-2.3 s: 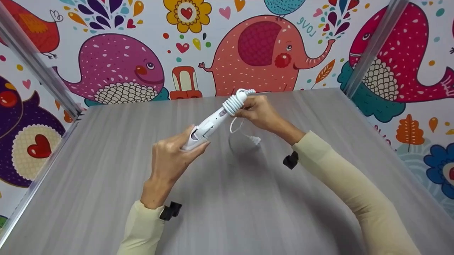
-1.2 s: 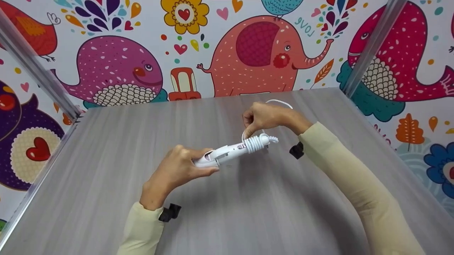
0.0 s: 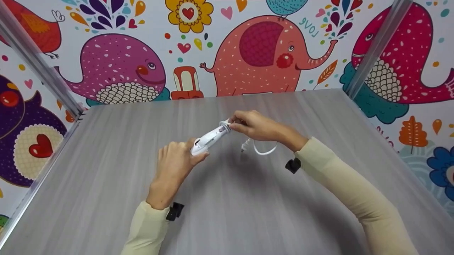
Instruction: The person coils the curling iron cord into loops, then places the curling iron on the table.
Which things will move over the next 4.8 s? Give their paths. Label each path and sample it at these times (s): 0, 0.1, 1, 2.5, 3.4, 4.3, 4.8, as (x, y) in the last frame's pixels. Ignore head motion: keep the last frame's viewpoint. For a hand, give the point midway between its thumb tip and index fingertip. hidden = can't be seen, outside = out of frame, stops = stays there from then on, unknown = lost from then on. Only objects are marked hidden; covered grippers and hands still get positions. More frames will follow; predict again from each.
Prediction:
white curling iron with cord: (211, 137) (210, 134) (214, 129) (224, 137) (230, 164) (221, 159) (211, 143)
left hand: (201, 152) (201, 150) (203, 143) (210, 153) (216, 176) (208, 172) (201, 157)
right hand: (229, 132) (229, 133) (234, 144) (239, 138) (249, 138) (236, 145) (232, 153)

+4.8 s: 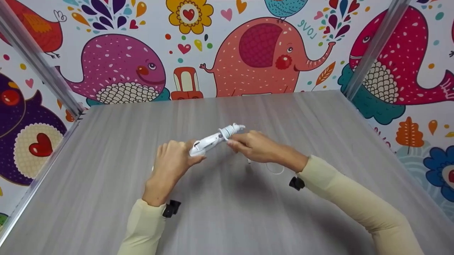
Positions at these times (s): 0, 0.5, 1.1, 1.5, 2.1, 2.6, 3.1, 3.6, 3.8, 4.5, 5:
white curling iron with cord: (211, 142) (214, 127) (213, 122) (219, 127) (228, 144) (235, 159) (226, 153) (218, 150) (217, 154) (214, 142) (214, 134)
left hand: (200, 156) (202, 142) (203, 139) (208, 142) (216, 156) (224, 168) (216, 166) (206, 163) (205, 164) (204, 155) (203, 146)
right hand: (232, 152) (236, 151) (231, 139) (237, 135) (246, 141) (250, 149) (241, 142) (234, 144) (235, 146) (228, 150) (227, 146)

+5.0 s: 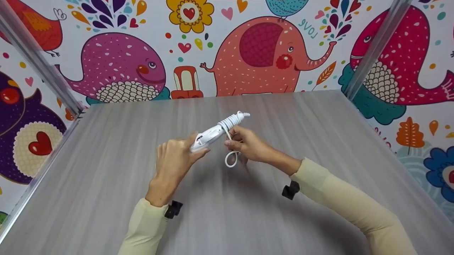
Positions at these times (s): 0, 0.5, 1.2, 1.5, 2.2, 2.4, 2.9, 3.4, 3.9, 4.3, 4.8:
right hand: (227, 146) (231, 146) (234, 142) (235, 141) (232, 136) (230, 138) (231, 140) (231, 142) (233, 144) (235, 139) (231, 143)

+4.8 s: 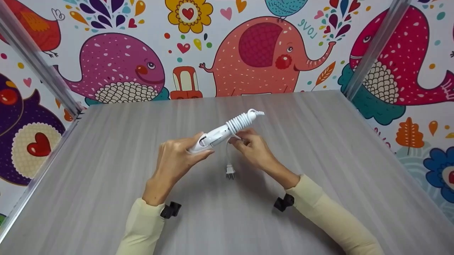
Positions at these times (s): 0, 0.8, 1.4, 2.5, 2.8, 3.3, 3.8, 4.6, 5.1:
white curling iron with cord: (219, 134) (223, 140) (231, 161) (235, 171) (231, 165) (224, 156) (211, 138) (207, 124) (218, 133)
left hand: (208, 147) (210, 152) (218, 169) (222, 178) (220, 174) (214, 168) (203, 153) (196, 140) (206, 147)
right hand: (230, 143) (235, 149) (243, 144) (240, 137) (237, 124) (237, 121) (235, 131) (239, 150) (241, 149)

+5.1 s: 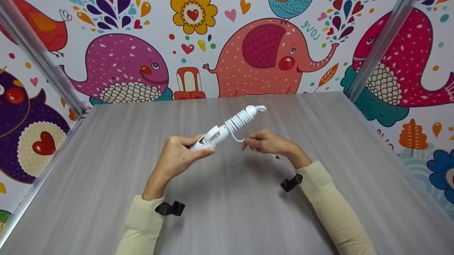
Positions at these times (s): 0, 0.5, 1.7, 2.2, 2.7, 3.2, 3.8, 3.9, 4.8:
white curling iron with cord: (222, 133) (228, 141) (233, 155) (224, 147) (217, 131) (215, 127) (223, 135) (223, 136) (240, 166)
left hand: (210, 146) (215, 153) (224, 167) (216, 160) (208, 144) (206, 141) (213, 147) (214, 148) (228, 173)
right hand: (244, 149) (247, 142) (237, 131) (229, 128) (231, 132) (235, 141) (235, 149) (235, 147) (243, 158)

